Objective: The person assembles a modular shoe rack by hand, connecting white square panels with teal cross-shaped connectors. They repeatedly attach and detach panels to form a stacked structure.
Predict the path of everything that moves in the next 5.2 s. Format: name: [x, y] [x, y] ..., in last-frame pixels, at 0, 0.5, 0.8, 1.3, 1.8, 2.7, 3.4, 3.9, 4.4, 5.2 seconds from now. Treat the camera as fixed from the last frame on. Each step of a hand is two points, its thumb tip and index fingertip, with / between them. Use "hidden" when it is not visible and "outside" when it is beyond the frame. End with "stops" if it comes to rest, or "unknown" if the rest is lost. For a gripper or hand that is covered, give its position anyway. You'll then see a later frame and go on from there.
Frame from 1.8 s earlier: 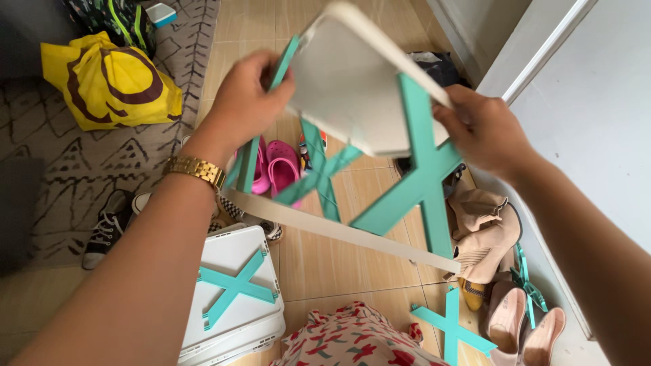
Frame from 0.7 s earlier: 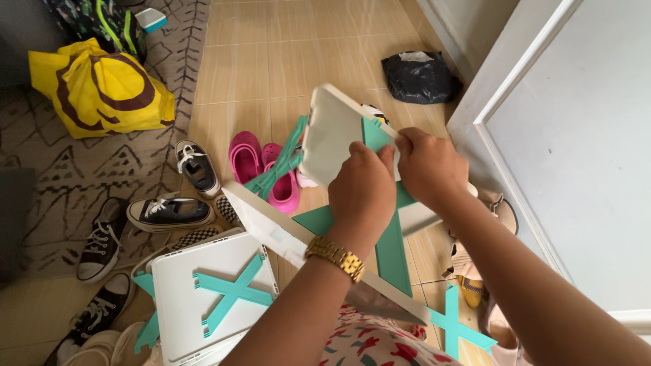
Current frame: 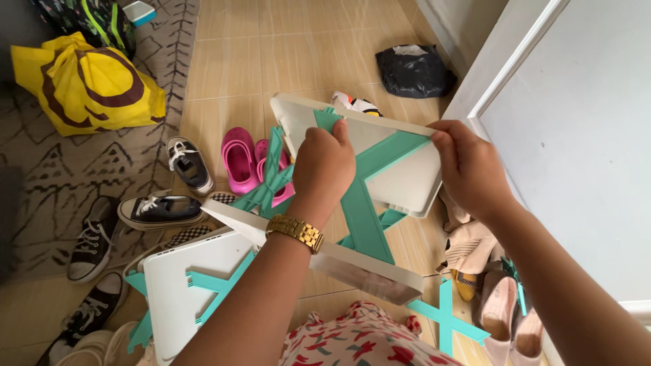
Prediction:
white square panel: [366, 158] [366, 142] [368, 147] [432, 114] [399, 133] [379, 174] [397, 171] [395, 185] [375, 175] [362, 189]
white panel with teal connectors attached: [320, 252] [366, 260] [371, 270] [421, 264] [358, 258] [332, 267] [358, 277] [372, 299] [337, 287] [347, 311]
teal cross-shaped connector: [378, 224] [412, 211] [420, 220] [454, 202] [423, 218] [400, 239] [428, 259] [441, 275] [401, 268] [407, 291]
left hand: [340, 121]/[326, 147] [398, 143]/[366, 139] [405, 142]/[378, 133] [408, 161]/[387, 148] [336, 102]/[330, 106] [386, 170]/[384, 195] [378, 144]/[371, 163] [380, 157]/[371, 175] [387, 171]/[377, 179] [394, 196]/[374, 194]
right hand: [436, 134]/[430, 128] [405, 99]/[404, 99] [424, 95]/[426, 98] [461, 68]/[463, 66] [448, 162]/[459, 147] [372, 139]/[382, 130] [391, 142]/[389, 130] [390, 153]/[387, 142] [364, 124]/[365, 123] [356, 141]/[360, 145]

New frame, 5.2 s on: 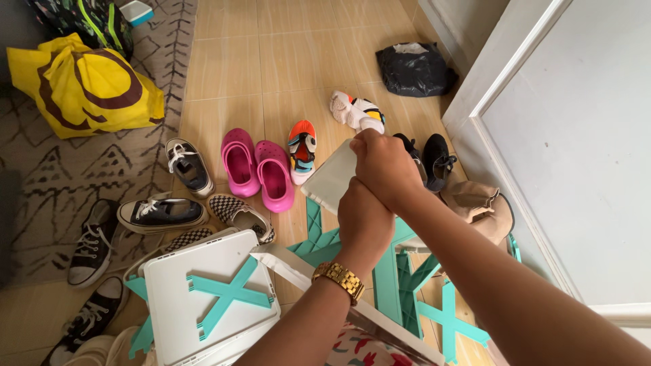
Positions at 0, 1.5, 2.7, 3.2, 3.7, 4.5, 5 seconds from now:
white square panel: [361, 188] [381, 145] [410, 178] [446, 117] [478, 178] [367, 208] [392, 294]
white panel with teal connectors attached: [351, 310] [368, 259] [405, 305] [351, 242] [307, 247] [251, 214] [334, 241]
teal cross-shaped connector: [409, 288] [444, 214] [502, 260] [441, 223] [369, 241] [309, 180] [388, 186]
left hand: [394, 194]/[374, 193] [316, 116]/[329, 122] [429, 186]/[416, 177] [396, 195]/[387, 171] [319, 193]/[306, 171] [233, 175]/[218, 170] unknown
right hand: [354, 141]/[358, 145] [433, 96]/[436, 108] [441, 56]/[455, 93] [538, 19]/[538, 44] [561, 134]/[561, 179] [396, 206]/[406, 216] [368, 244]/[354, 244]

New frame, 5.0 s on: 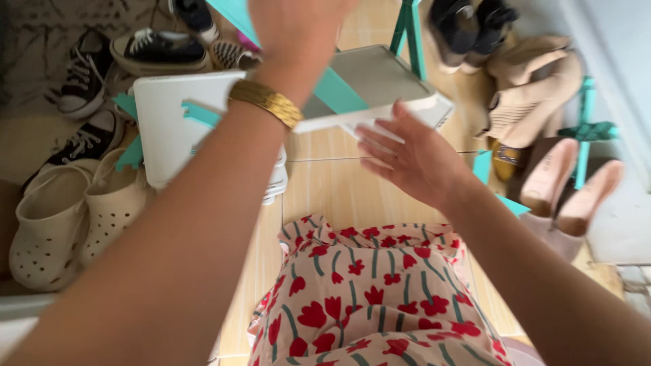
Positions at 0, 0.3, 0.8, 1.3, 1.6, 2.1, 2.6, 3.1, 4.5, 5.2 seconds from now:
white panel with teal connectors attached: [360, 110] [432, 131] [501, 98] [492, 86] [424, 83] [360, 72] [380, 130] [367, 165] [362, 155] [294, 164]
teal cross-shaped connector: [434, 41] [529, 33] outside outside [649, 71] [444, 39] [431, 196] [406, 210] [401, 206] [374, 256]
right hand: [398, 116]/[381, 127] [500, 102]/[483, 103] outside/[639, 26] outside/[614, 40] [540, 191]/[538, 175] [512, 168]/[536, 161] [376, 179]/[375, 151] [345, 208]/[348, 184] [364, 177]/[399, 158] [357, 221]/[386, 196]

